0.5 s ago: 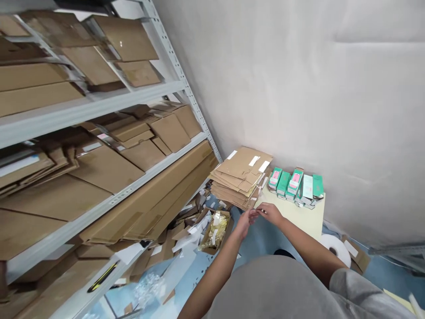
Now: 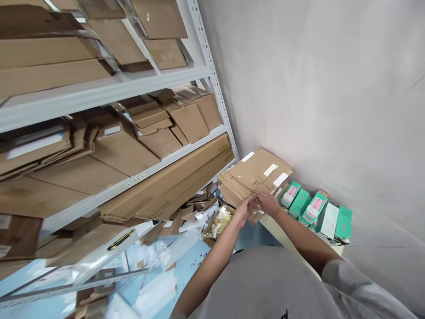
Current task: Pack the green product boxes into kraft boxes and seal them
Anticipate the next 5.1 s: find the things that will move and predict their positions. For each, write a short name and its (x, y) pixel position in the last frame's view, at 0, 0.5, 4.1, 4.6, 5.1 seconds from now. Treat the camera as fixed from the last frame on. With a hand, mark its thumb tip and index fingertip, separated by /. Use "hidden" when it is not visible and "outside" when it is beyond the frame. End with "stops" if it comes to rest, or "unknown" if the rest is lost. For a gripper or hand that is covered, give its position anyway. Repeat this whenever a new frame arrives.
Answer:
small kraft box with white labels: (259, 171) (258, 169) outside outside outside

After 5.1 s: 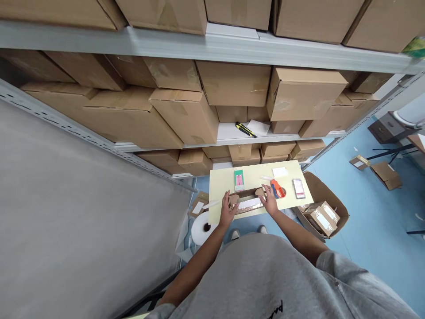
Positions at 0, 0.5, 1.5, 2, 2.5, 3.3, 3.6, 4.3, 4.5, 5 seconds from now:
orange and blue tape dispenser: (278, 189) (278, 189) (276, 186) (278, 181) (260, 194) (254, 199) (253, 199) (249, 198) (249, 197) (247, 194)
right hand: (260, 195)/(261, 185) (261, 198)/(258, 195) (272, 192)/(274, 191) (277, 185)/(278, 187) (262, 186)/(264, 196) (252, 195)/(259, 200) (251, 195)/(259, 200) (246, 195)/(255, 198) (246, 196)/(254, 197) (242, 194)/(256, 193)

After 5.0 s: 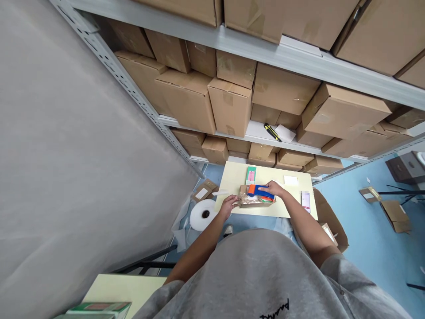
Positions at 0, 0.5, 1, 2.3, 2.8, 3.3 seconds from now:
orange and blue tape dispenser: (261, 192) (261, 193) (261, 192) (285, 193) (289, 189) (290, 190)
left hand: (239, 196)/(236, 199) (243, 194)/(239, 197) (249, 208)/(248, 183) (253, 206)/(257, 183) (261, 205)/(268, 187) (259, 206)/(267, 193)
right hand: (256, 191)/(268, 193) (257, 191)/(266, 194) (256, 190)/(267, 194) (281, 190)/(291, 197) (286, 186)/(296, 191) (285, 188)/(294, 192)

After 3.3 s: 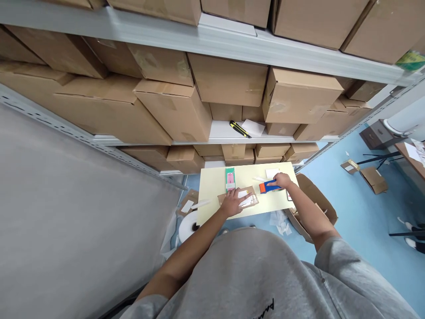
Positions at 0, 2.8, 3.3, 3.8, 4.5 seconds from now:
small kraft box with white labels: (240, 199) (245, 198) (243, 201) (241, 200) (244, 225)
orange and blue tape dispenser: (270, 186) (269, 197) stops
left hand: (243, 209)/(249, 193) (231, 214)/(223, 195) (230, 202)/(230, 201) (220, 199)/(222, 201) (207, 300)/(213, 284)
right hand: (265, 185)/(275, 186) (259, 192)/(261, 192) (260, 197)/(261, 198) unknown

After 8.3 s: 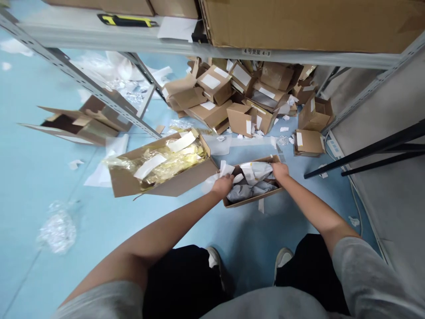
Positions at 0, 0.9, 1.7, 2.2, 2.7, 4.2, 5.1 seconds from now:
crumpled white packing paper: (250, 174) (246, 172) (245, 179) (243, 173) (241, 180) hidden hidden
left hand: (230, 184)/(233, 180) (237, 179)/(242, 177) (246, 180)/(242, 178) (250, 173)/(245, 164) (247, 177)/(244, 165) unknown
right hand: (270, 169)/(269, 170) (255, 180)/(255, 162) (253, 178)/(254, 164) (243, 187)/(250, 158) (247, 185)/(245, 162) unknown

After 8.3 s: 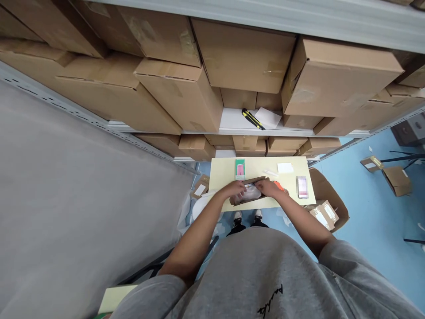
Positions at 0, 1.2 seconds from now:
green product box with pink label: (240, 169) (250, 175)
left hand: (245, 188)/(244, 191) (239, 187)/(243, 170)
right hand: (257, 187)/(254, 188) (271, 176)/(266, 172)

